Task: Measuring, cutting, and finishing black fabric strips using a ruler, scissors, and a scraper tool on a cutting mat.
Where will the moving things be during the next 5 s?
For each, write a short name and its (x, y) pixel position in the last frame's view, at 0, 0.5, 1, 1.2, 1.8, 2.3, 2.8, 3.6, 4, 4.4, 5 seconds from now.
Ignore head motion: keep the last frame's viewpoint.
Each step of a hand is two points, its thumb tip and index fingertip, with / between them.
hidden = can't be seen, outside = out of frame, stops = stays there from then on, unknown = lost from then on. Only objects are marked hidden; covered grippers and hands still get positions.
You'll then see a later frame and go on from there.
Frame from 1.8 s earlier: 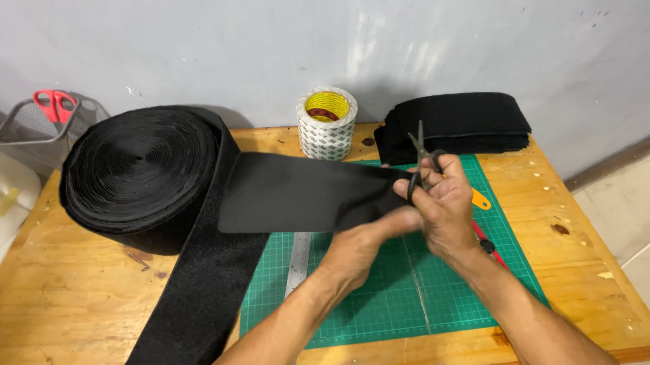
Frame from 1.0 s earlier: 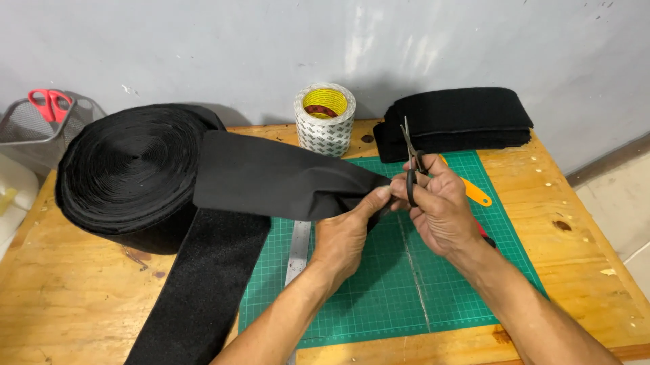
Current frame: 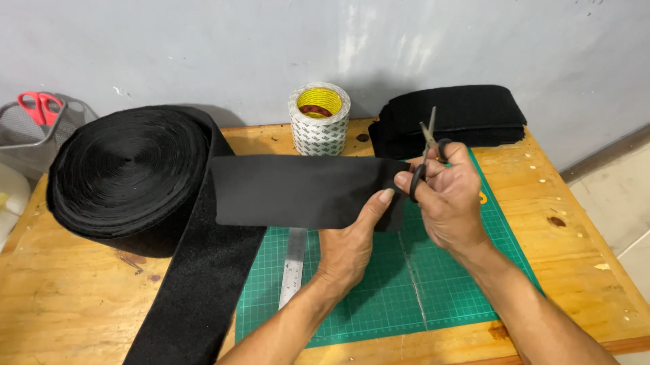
cut black fabric strip: (308, 193) (296, 171) (279, 171) (265, 162) (265, 160) (265, 155) (264, 156) (266, 156) (265, 156) (262, 155) (259, 155)
black-handled scissors: (429, 148) (418, 155) (398, 162) (382, 178) (368, 193) (366, 193) stops
left hand: (390, 194)/(370, 168) (362, 178)/(350, 170) (376, 177)/(352, 193) (366, 172)/(336, 190) (354, 163)/(323, 174) (351, 165)/(324, 175) (354, 165)/(329, 171) stops
right hand: (400, 170)/(431, 151) (391, 182)/(421, 158) (379, 184)/(400, 167) (371, 197)/(374, 206) (361, 205)/(364, 223) (361, 206)/(362, 222) (356, 207)/(362, 225) stops

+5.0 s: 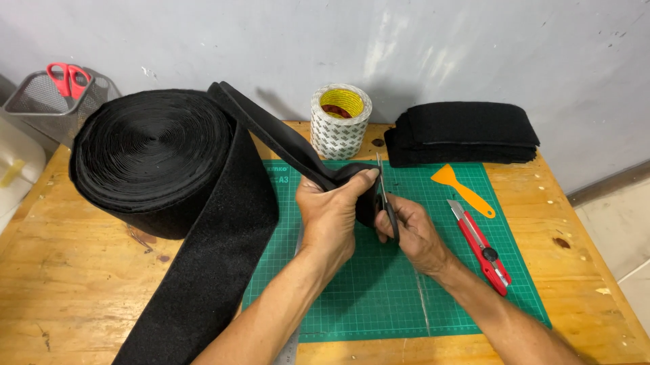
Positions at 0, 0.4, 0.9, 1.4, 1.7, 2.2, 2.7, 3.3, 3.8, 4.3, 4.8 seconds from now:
cut black fabric strip: (289, 147) (292, 146) (297, 143) (298, 139) (299, 134) (303, 129) (307, 126) (308, 127) (307, 123) (298, 119) (300, 117)
left hand: (382, 169)/(354, 169) (384, 170)/(356, 168) (385, 172)/(357, 169) (385, 174)/(359, 170) (384, 177)/(359, 171) (383, 180)/(358, 170) (375, 182)/(355, 168) (375, 183)/(354, 169) (371, 182)/(352, 166) (368, 174)/(348, 158) (366, 172)/(345, 158)
right hand: (372, 209)/(376, 229) (373, 211)/(376, 231) (373, 210)/(375, 233) (375, 211)/(377, 233) (373, 212)/(376, 233) (374, 214)/(378, 237) (372, 217)/(376, 238) (376, 220)/(376, 234) (371, 219)/(380, 238) (385, 216)/(374, 234) (374, 218)/(373, 237)

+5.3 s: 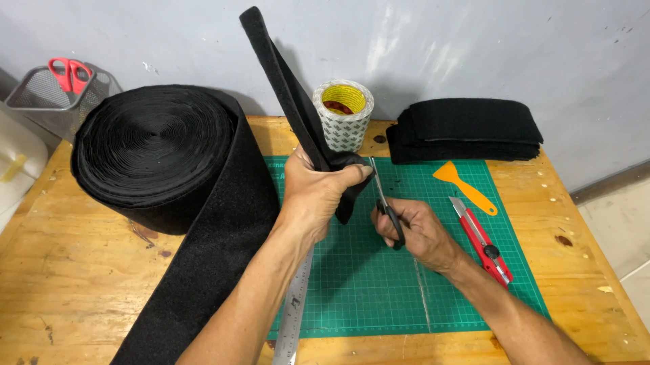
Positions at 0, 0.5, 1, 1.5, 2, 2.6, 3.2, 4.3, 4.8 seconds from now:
cut black fabric strip: (300, 112) (303, 114) (304, 116) (305, 116) (305, 115) (308, 112) (309, 114) (280, 118) (290, 130)
black-handled scissors: (383, 202) (383, 202) (384, 202) (385, 201) (384, 201) (383, 201) (384, 205) (394, 195) (384, 196)
left hand: (362, 170)/(344, 153) (367, 174)/(350, 157) (367, 174)/(349, 155) (367, 174)/(349, 157) (369, 176)/(349, 159) (366, 175)/(349, 155) (364, 179)/(349, 157) (365, 153)/(344, 139) (380, 159)/(354, 162)
right hand: (373, 215)/(378, 235) (373, 216)/(380, 235) (373, 214)/(381, 235) (375, 215)/(380, 234) (375, 215)/(380, 234) (375, 217)/(382, 238) (375, 222)/(387, 240) (385, 207)/(381, 229) (370, 208)/(377, 228)

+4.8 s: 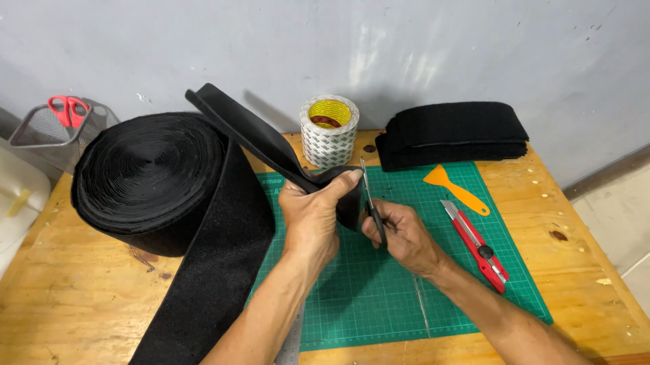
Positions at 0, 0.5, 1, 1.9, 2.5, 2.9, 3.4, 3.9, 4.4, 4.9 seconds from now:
cut black fabric strip: (274, 149) (272, 150) (274, 152) (274, 154) (271, 155) (271, 151) (273, 144) (308, 170) (322, 168) (290, 171)
black-handled scissors: (371, 205) (368, 204) (367, 204) (370, 202) (369, 202) (369, 201) (370, 204) (409, 176) (416, 170) (409, 177)
left hand: (363, 170)/(338, 175) (358, 172)/(335, 171) (359, 172)/(335, 164) (362, 174)/(339, 174) (360, 172)/(335, 174) (358, 170)/(333, 174) (356, 171)/(332, 166) (378, 185)/(360, 181) (388, 192)/(367, 190) (366, 170)/(336, 162)
right hand: (359, 217)/(367, 236) (355, 217)/(367, 240) (356, 216)/(366, 237) (356, 212)/(366, 238) (357, 213)/(365, 237) (355, 215)/(363, 236) (359, 217)/(367, 235) (385, 198)/(404, 171) (392, 191)/(408, 171) (398, 183)/(382, 199)

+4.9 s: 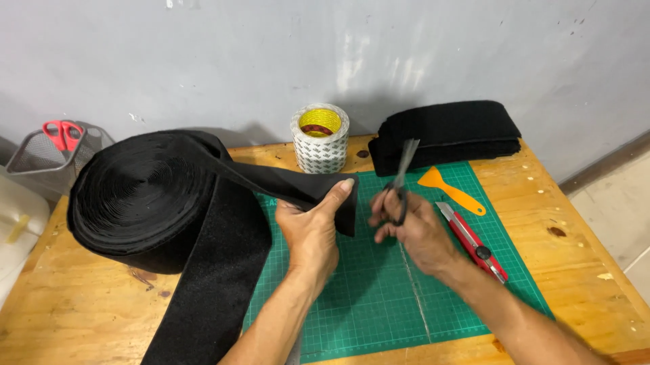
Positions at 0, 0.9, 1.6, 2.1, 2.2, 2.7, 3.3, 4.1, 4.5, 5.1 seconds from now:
cut black fabric strip: (279, 184) (272, 186) (269, 186) (268, 186) (266, 185) (271, 183) (290, 173) (244, 156) (264, 159) (282, 163)
black-handled scissors: (399, 182) (355, 213) (358, 213) (354, 212) (357, 210) (361, 201) (378, 214) (368, 197) (406, 166) (439, 176)
left hand: (355, 179)/(326, 172) (345, 176)/(317, 177) (344, 175)/(316, 177) (341, 174)/(314, 176) (342, 174)/(313, 175) (344, 176)/(317, 177) (359, 184)/(342, 184) (317, 164)/(294, 168) (315, 166)/(293, 174) (332, 176)/(330, 182)
right hand: (388, 189)/(375, 205) (344, 222)/(358, 247) (347, 219)/(359, 246) (344, 221)/(356, 247) (346, 219)/(356, 246) (349, 213)/(357, 235) (363, 231)/(391, 230) (377, 201)/(350, 226) (412, 175)/(375, 180) (439, 196)/(461, 179)

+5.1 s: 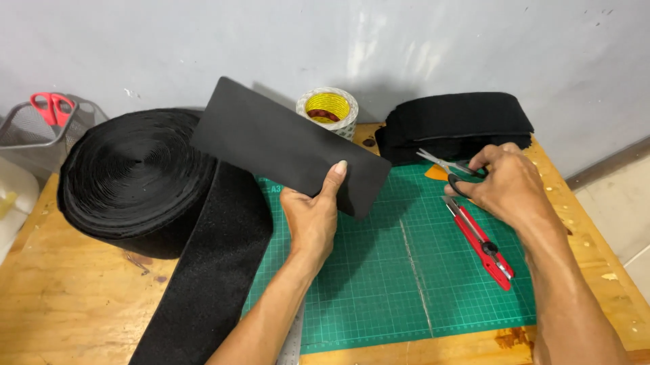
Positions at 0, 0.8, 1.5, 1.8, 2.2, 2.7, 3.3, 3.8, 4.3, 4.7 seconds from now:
cut black fabric strip: (289, 147) (264, 161) (313, 168) (264, 153) (251, 149) (249, 147) (274, 152) (273, 150) (276, 148) (284, 138)
black-handled scissors: (450, 168) (400, 215) (418, 232) (401, 215) (400, 217) (394, 200) (375, 202) (371, 202) (372, 201) (377, 206)
left hand: (343, 164)/(340, 169) (333, 157)/(308, 149) (387, 192)/(362, 172) (355, 169)/(335, 167) (352, 161)/(330, 158) (342, 157)/(321, 153) (360, 169)/(342, 168) (359, 169)/(343, 170) (360, 169)/(345, 171) (360, 178)/(347, 171)
right hand: (448, 189)/(472, 173) (413, 236)/(415, 231) (399, 187)/(390, 200) (407, 226)/(410, 211) (415, 223)/(414, 216) (401, 219)/(409, 202) (370, 214)/(373, 231) (366, 210)/(370, 232) (371, 212)/(375, 232) (379, 216)/(386, 233)

